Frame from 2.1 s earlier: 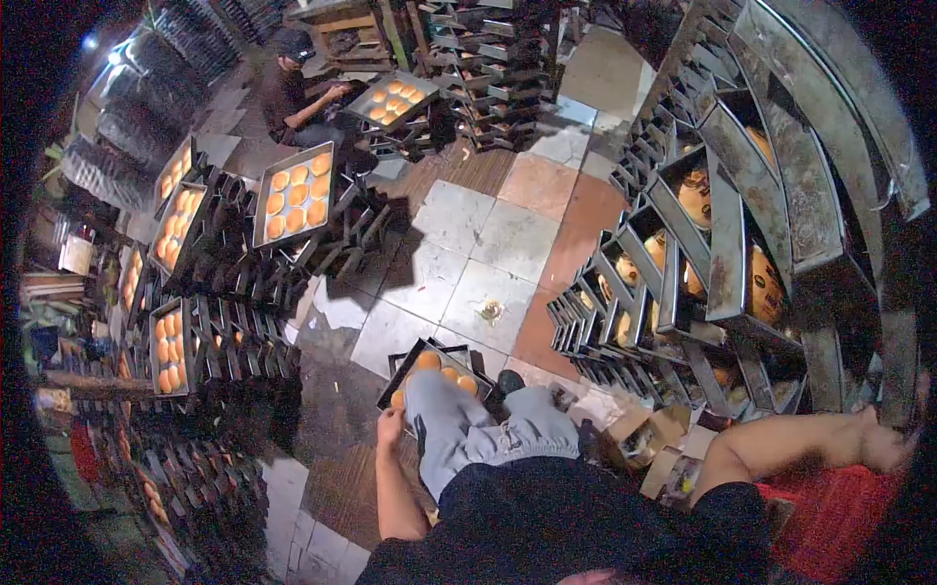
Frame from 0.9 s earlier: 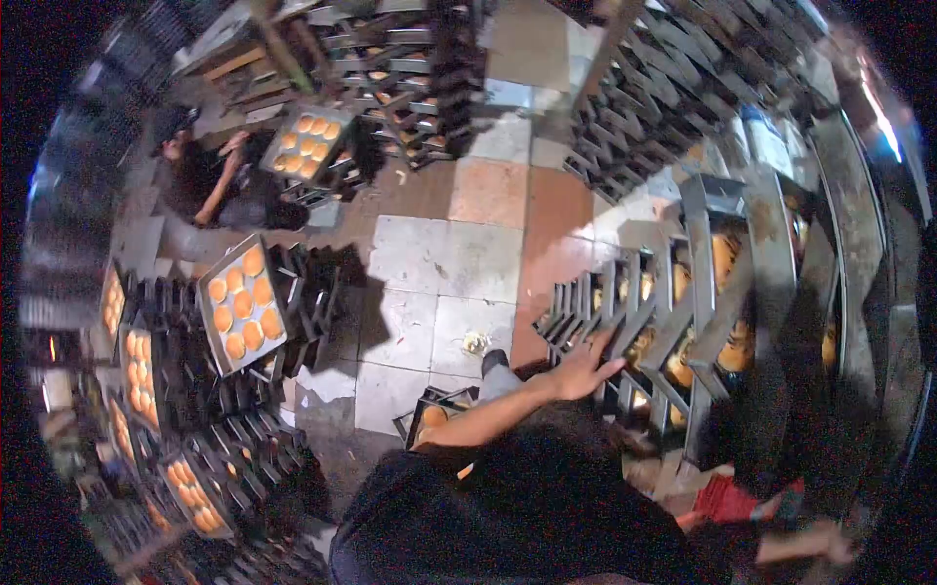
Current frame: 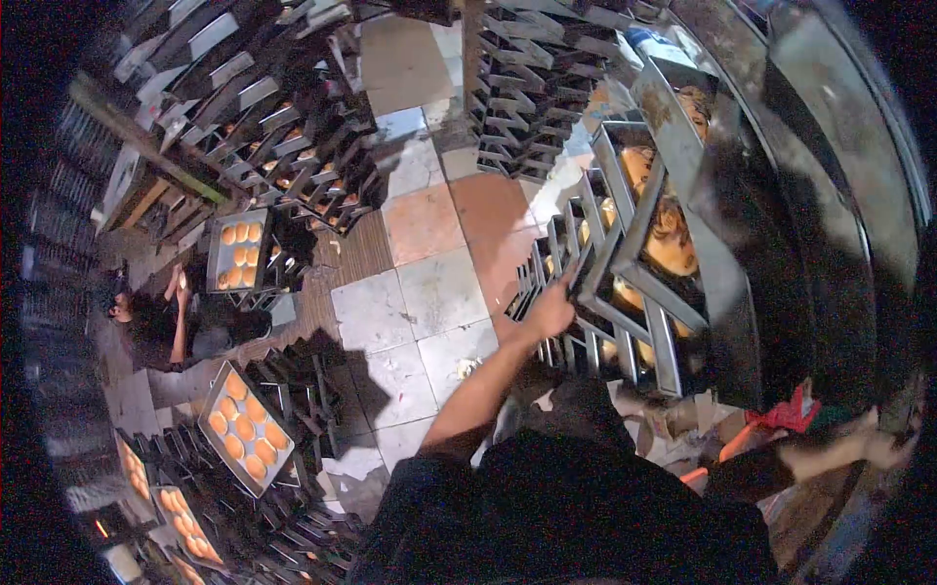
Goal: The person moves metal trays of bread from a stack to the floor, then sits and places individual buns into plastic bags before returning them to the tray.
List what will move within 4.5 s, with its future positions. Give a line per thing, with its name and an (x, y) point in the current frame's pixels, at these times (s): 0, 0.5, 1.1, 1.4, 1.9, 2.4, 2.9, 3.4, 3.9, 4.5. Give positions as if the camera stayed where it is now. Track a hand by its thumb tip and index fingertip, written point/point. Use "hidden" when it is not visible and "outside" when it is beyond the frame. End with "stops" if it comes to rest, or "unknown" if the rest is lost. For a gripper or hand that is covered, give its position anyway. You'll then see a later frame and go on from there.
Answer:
tall stack of metal bread trays: (644, 256) (666, 217) (702, 207) (669, 166) (669, 167) (660, 206) (626, 193) (621, 180) (608, 178) (608, 175)
left hand: (564, 304)/(572, 261) (522, 167)/(517, 156) (579, 260)/(550, 220) (572, 261)/(559, 235) (699, 265)/(667, 264) (558, 375)/(525, 353) (591, 298)/(553, 309) (598, 300)/(571, 301) (584, 295)/(567, 298) (575, 300)/(561, 300)

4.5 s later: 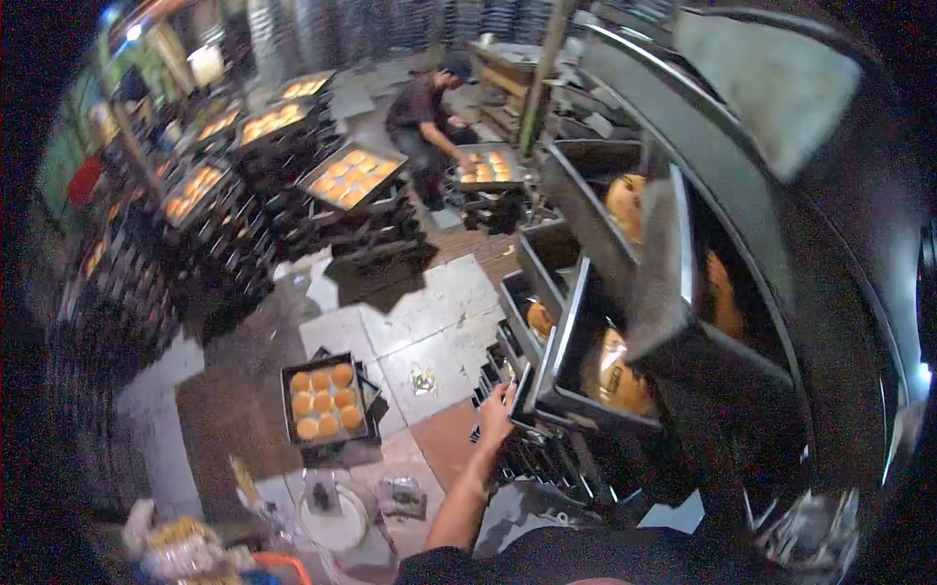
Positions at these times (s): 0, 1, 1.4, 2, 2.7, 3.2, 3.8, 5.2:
tall stack of metal bread trays: (630, 336) (678, 248) (625, 171) (638, 169) (671, 128) (638, 179) (668, 161) (665, 154)
left hand: (512, 387)/(509, 384) (364, 503)/(369, 509) (458, 358)/(453, 365) (562, 207)/(563, 206) (528, 231)/(518, 234) (380, 303)/(380, 315) (510, 186)/(506, 191) (583, 78)/(584, 58)
right hand: (838, 384)/(841, 384) (762, 157)/(765, 159) (724, 131)/(730, 121) (769, 168)/(785, 171) (732, 111)/(740, 115) (745, 123)/(754, 129) (764, 146)/(776, 149) (758, 135)/(773, 152)

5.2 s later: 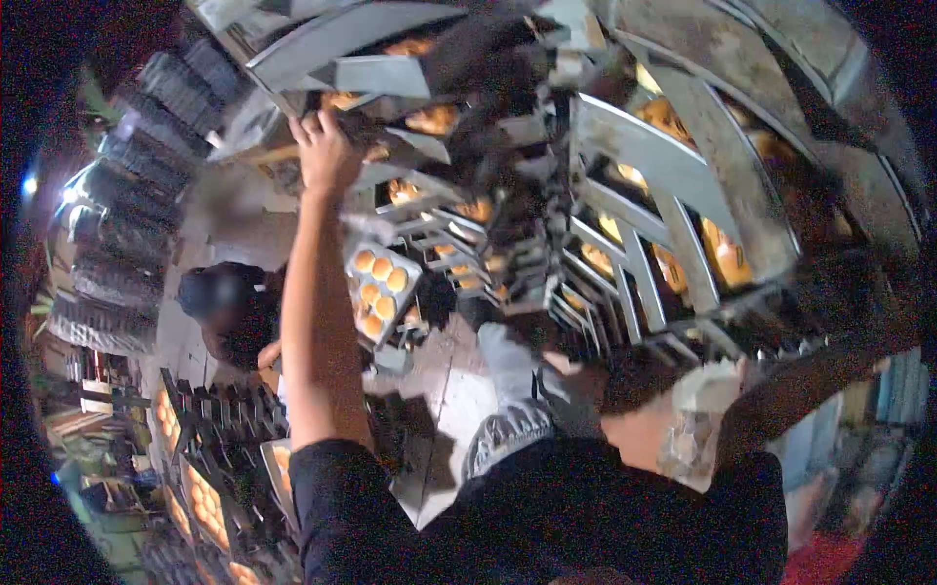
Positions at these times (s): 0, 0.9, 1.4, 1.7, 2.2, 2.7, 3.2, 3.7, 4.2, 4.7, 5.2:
tall stack of metal bread trays: (681, 227) (688, 203) (712, 185) (726, 199) (727, 243) (758, 221) (773, 134) (757, 133) (602, 161) stops
left hand: (361, 143)/(326, 109) (638, 273)/(617, 242) (619, 243)/(606, 217) (565, 294)/(555, 283) (520, 388)/(520, 384) (548, 374)/(546, 371) (533, 348)/(533, 345) (530, 458)/(537, 461) (537, 214)/(522, 200) (821, 128)/(802, 79) (783, 38)/outside

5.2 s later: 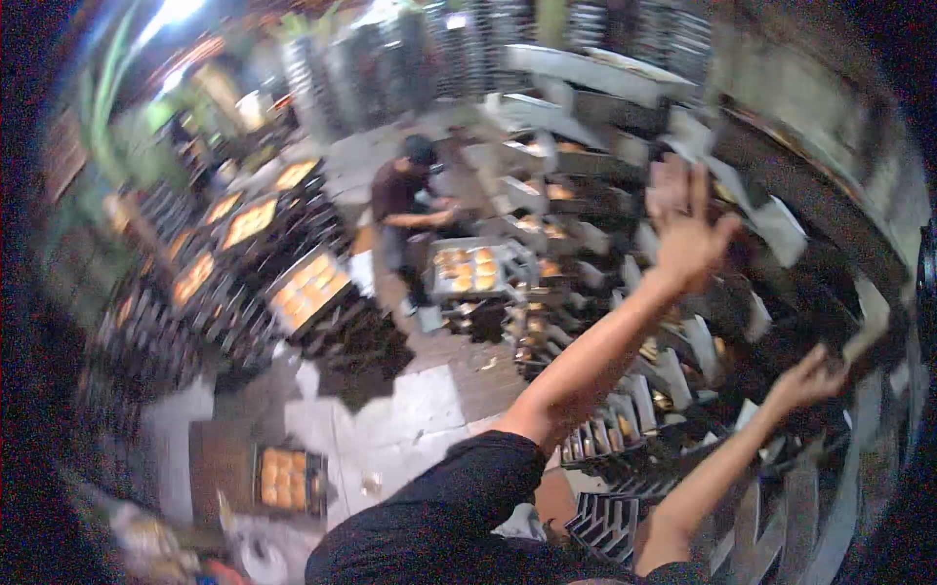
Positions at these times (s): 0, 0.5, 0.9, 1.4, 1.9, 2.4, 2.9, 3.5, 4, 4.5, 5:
left hand: (731, 232)/(695, 174) outside outside outside outside outside outside (191, 514)/(199, 523) (218, 492)/(204, 485) (232, 514)/(227, 505) (260, 538)/(262, 537)
right hand: (818, 352)/(842, 361) (453, 543)/(455, 535) (366, 518)/(373, 517) (309, 519)/(312, 518) (248, 520)/(252, 522) (305, 535)/(314, 534) (260, 495)/(265, 495) (278, 525)/(303, 526) (278, 538)/(297, 537) (244, 537)/(246, 535) (263, 541)/(265, 538)

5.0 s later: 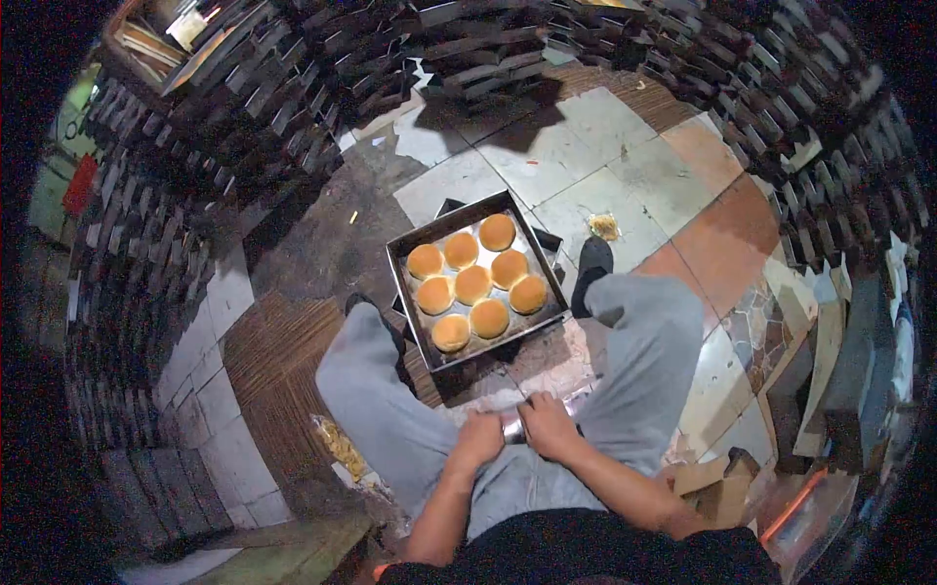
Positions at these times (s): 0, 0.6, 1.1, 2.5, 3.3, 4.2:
round golden bun: (496, 233) (496, 233) (496, 233) (494, 238) (446, 335) (415, 272)
clear printed plastic bag: hidden (510, 397) (526, 379) (395, 294) (353, 301) (438, 265)
left hand: (500, 428)/(498, 424) (500, 409)/(491, 405) (505, 387)/(503, 375) (362, 267)/(366, 266) (308, 310)/(333, 284) (369, 310)/(398, 279)
right hand: (527, 422)/(527, 411) (517, 413)/(510, 403) (541, 372)/(524, 353) (487, 218)/(502, 218) (461, 346)/(433, 310) (424, 343)/(397, 319)

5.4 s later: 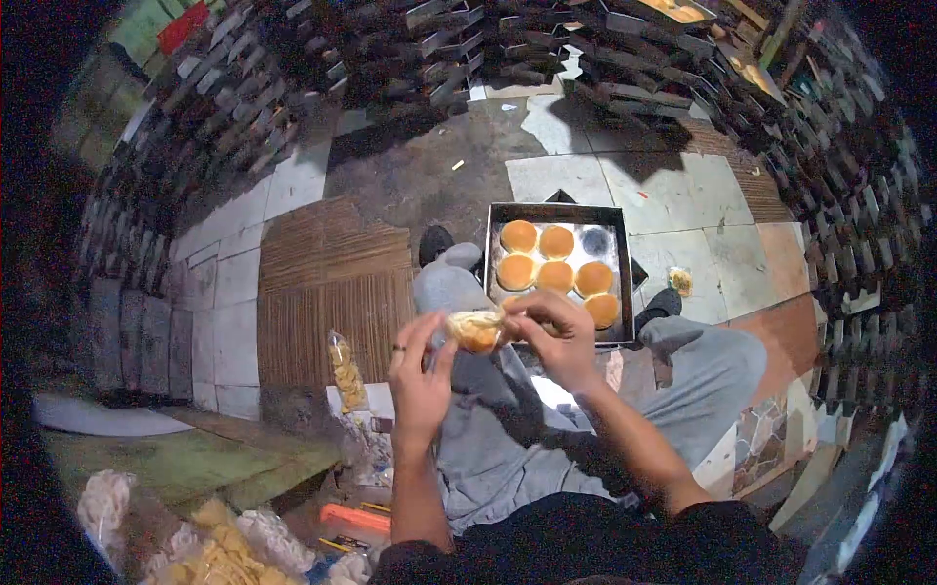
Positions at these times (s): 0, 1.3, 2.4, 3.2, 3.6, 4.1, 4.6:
round golden bun: (476, 331) (490, 349) (597, 246) stops
clear printed plastic bag: (477, 328) (488, 337) (597, 246) stops
left hand: (451, 342)/(441, 328) (447, 302)/(437, 309) (399, 402)/(387, 389) (543, 406)/(548, 384) (544, 391)/(549, 368) (564, 392)/(561, 373) (563, 374)/(564, 361)
right hand: (517, 323)/(515, 313) (522, 279)/(522, 284) (617, 255)/(627, 256) (566, 411)/(570, 395) (559, 409)/(560, 400) (557, 411)/(559, 395) (599, 381)/(595, 362)

